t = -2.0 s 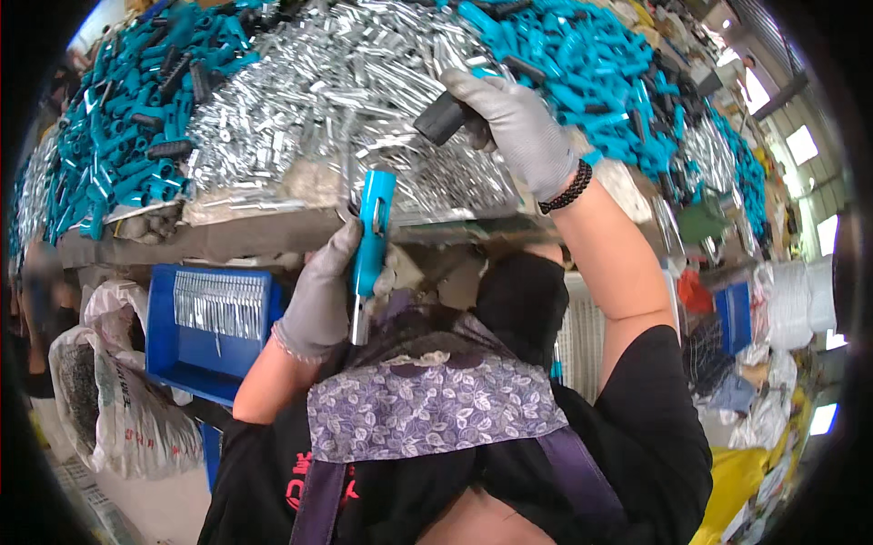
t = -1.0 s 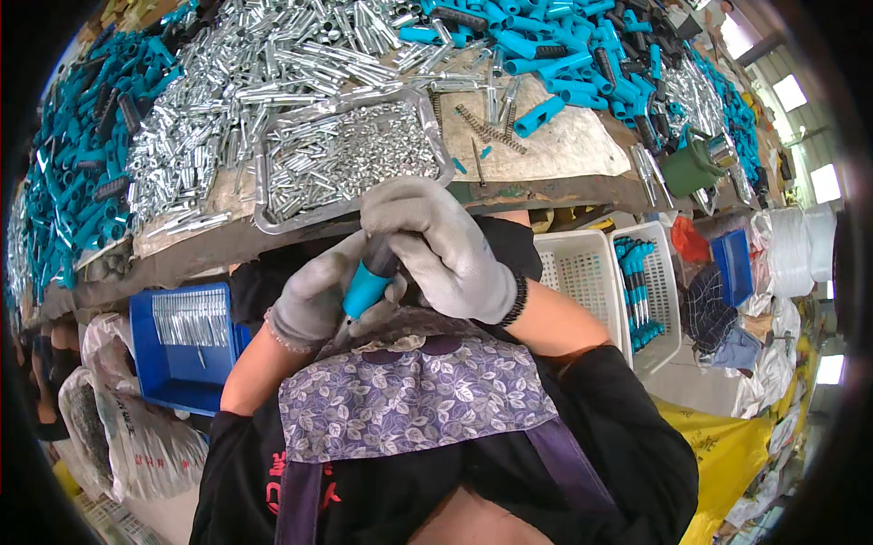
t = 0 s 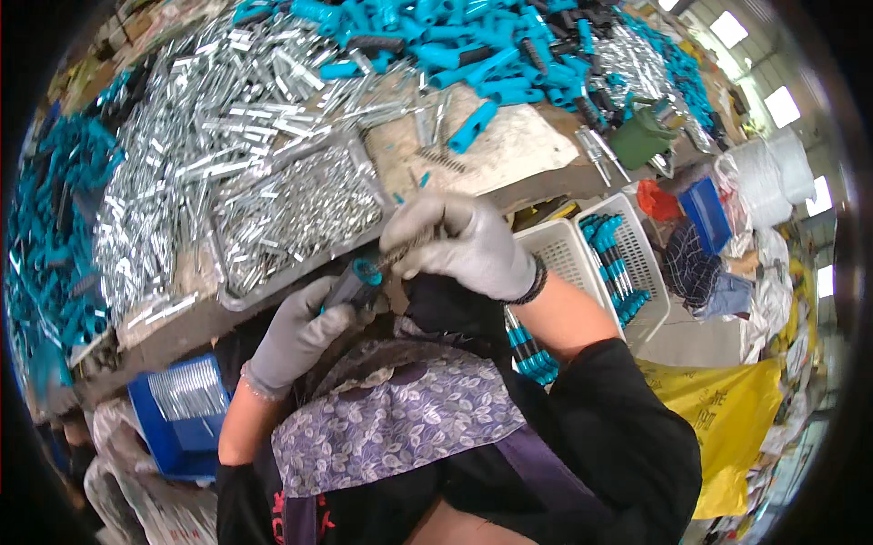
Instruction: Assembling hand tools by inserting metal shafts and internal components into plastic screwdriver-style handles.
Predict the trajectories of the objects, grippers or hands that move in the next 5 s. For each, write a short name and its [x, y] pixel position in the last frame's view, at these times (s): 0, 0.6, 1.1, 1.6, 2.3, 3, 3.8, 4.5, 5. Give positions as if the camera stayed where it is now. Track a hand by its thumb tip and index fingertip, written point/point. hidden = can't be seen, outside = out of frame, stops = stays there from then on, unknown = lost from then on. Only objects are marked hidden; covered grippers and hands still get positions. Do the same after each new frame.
teal tool housing with metal barrel: [329, 305] [297, 301] [257, 336] [287, 399] [314, 368] hidden [308, 351] [163, 358] [211, 387]
black ribbed grip sleeve: [352, 285] [318, 273] [270, 304] [308, 377] [342, 345] [342, 366] [295, 341] [159, 397] [185, 411]
metal coil spring: [405, 247] [327, 266] [276, 280] hidden hidden hidden hidden hidden hidden
teal pistol-grip handle: hidden hidden [353, 201] [359, 335] [403, 287] [401, 323] [273, 297] [162, 437] [171, 440]
left hand: [352, 313]/[366, 294] [325, 296]/[327, 266] [281, 328]/[267, 284] [316, 407]/[316, 355] [356, 376]/[336, 323] [340, 388]/[331, 340] [332, 350]/[314, 326] [155, 361]/[156, 336] [220, 376]/[229, 339]
right hand: [404, 262]/[398, 244] [451, 67]/[437, 40] [341, 201]/[340, 184] [388, 343]/[360, 313] [409, 282]/[409, 226] [389, 266]/[333, 258] [246, 294]/[210, 257] [144, 196]/[141, 192] [288, 339]/[277, 327]

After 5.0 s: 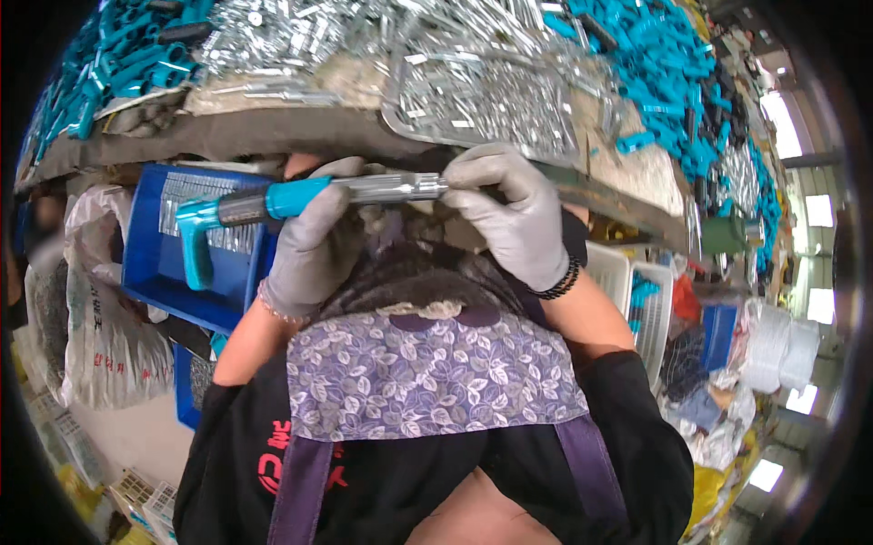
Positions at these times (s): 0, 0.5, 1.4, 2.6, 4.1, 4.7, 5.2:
teal tool housing with metal barrel: [303, 196] [369, 218] [368, 229] [373, 227] [463, 219] [446, 218] [469, 238]
black ribbed grip sleeve: [243, 207] [313, 205] [313, 228] [321, 221] [496, 215] hidden hidden
teal pistol-grip handle: [194, 234] [256, 209] [256, 243] [262, 230] [507, 246] hidden hidden
short metal nozzle: [428, 185] [465, 244] [474, 236] [454, 239] hidden hidden hidden
left hand: [334, 187]/[361, 159] [418, 230]/[435, 218] [421, 231]/[428, 211] [425, 228]/[432, 213] [425, 195]/[414, 173] [424, 195]/[422, 161] [430, 239]/[431, 235]
right hand: [449, 194]/[448, 175] [465, 245]/[457, 234] [475, 233]/[468, 210] [458, 250]/[457, 228] [487, 227]/[489, 227] [467, 230]/[468, 226] [434, 232]/[436, 235]

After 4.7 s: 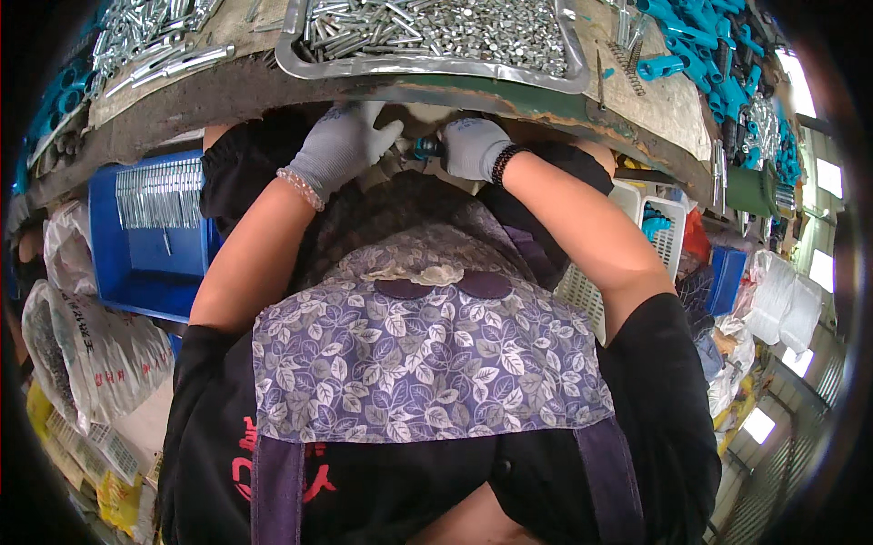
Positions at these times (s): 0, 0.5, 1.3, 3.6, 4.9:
teal tool housing with metal barrel: [424, 147] [453, 171] [509, 222] hidden hidden
left hand: [394, 125]/[388, 85] [414, 166]/[417, 160] [474, 212]/[501, 178] [338, 157]/[365, 114] [421, 232]/[445, 197]
right hand: [452, 159]/[453, 153] [416, 160]/[420, 161] [564, 301]/[575, 286] outside [387, 247]/[356, 145]

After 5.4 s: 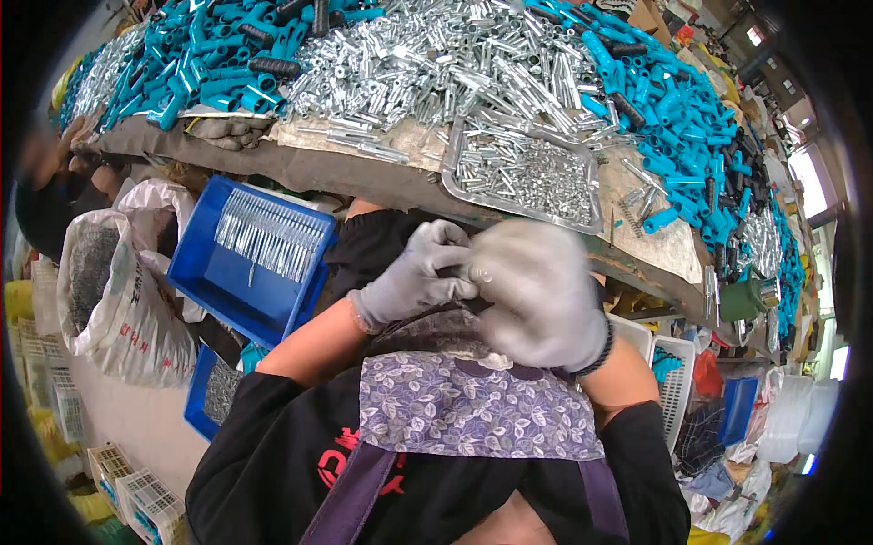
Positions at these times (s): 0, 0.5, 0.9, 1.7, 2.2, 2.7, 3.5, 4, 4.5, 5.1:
slotted metal barrel tube: [461, 271] [452, 280] [449, 259] [458, 272] [442, 263] [413, 247] [265, 231] [261, 231] [283, 232] [333, 235]
left hand: [472, 292]/[481, 262] [447, 301]/[453, 269] [432, 273]/[425, 254] [438, 279]/[438, 276] [419, 272]/[423, 271] [384, 251]/[383, 246] [283, 246]/[286, 244] [281, 244]/[285, 245] [331, 261]/[327, 260] [334, 274]/[334, 275]
right hand: [477, 315]/[467, 263] [467, 287]/[477, 278] [498, 208]/[503, 168] [489, 75]/[514, 74] [536, 56]/[542, 56] [469, 231]/[459, 220] [481, 265]/[472, 253] [488, 273]/[478, 268] [482, 259]/[474, 256] [380, 266]/[369, 234]

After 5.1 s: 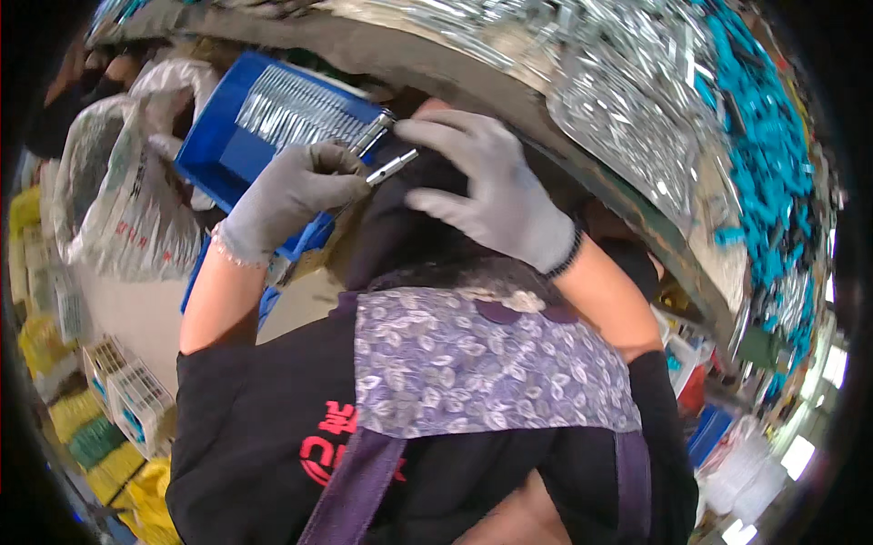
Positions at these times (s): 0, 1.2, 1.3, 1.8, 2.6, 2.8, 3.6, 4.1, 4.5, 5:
slotted metal barrel tube: [371, 135] [550, 255] [551, 254] [556, 258] [550, 244] [558, 232] [546, 228] [535, 230] [537, 239] [538, 247]
metal firing pin shaft: [391, 168] [607, 263] [607, 262] [579, 260] [574, 244] [585, 232] [581, 227] [572, 231] hidden hidden
teal slotted tube housing: [728, 236] [728, 236] [728, 236] [728, 236] [728, 236] [720, 227] [750, 279] [637, 257] [598, 258] [591, 260]
left hand: [363, 184]/[363, 184] [520, 258]/[524, 236] [520, 259]/[523, 239] [531, 258]/[531, 241] [515, 244]/[523, 229] [521, 235]/[530, 219] [524, 218]/[526, 214] [515, 213]/[516, 211] [513, 224]/[513, 219] [529, 234]/[527, 230]
right hand: [427, 188]/[421, 144] [593, 262]/[594, 257] [589, 263]/[592, 258] [595, 256]/[585, 245] [730, 240]/[737, 221] [721, 238]/[730, 218] [730, 270]/[731, 260] [647, 265]/[641, 249] [628, 248]/[614, 241] [620, 252]/[606, 246]

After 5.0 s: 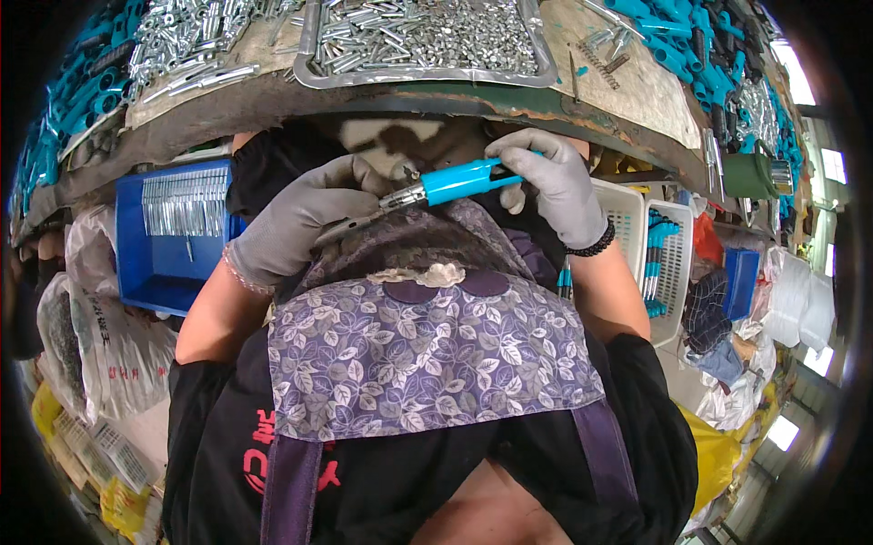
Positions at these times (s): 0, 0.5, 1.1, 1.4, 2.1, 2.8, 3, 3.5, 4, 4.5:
slotted metal barrel tube: [397, 200] [377, 224] hidden hidden hidden hidden hidden hidden [340, 232] [346, 240]
teal slotted tube housing: [469, 178] [433, 205] [381, 170] [355, 158] [352, 181] [403, 184] [409, 181] [420, 170] [391, 131] [393, 139]
long steel rod tool: [614, 19] [614, 19] [614, 19] [614, 19] [614, 19] [614, 19] [614, 19] [602, 14] [451, 130] [466, 149]
left hand: [377, 194]/[376, 191] [382, 196]/[391, 194] [375, 188]/[389, 182] [350, 171]/[371, 173] [371, 187]/[389, 180] [399, 216]/[409, 186] [403, 216]/[413, 192] [415, 200]/[419, 191] [393, 161]/[403, 158] [391, 164]/[404, 171]
right hand: [505, 151]/[491, 153] [459, 183]/[449, 176] [398, 44]/[396, 24] [395, 21]/[386, 12] [379, 178]/[381, 167] [411, 206]/[399, 175] [416, 205]/[406, 171] [637, 27]/[635, 16] [519, 163]/[514, 141] [507, 184]/[501, 154]

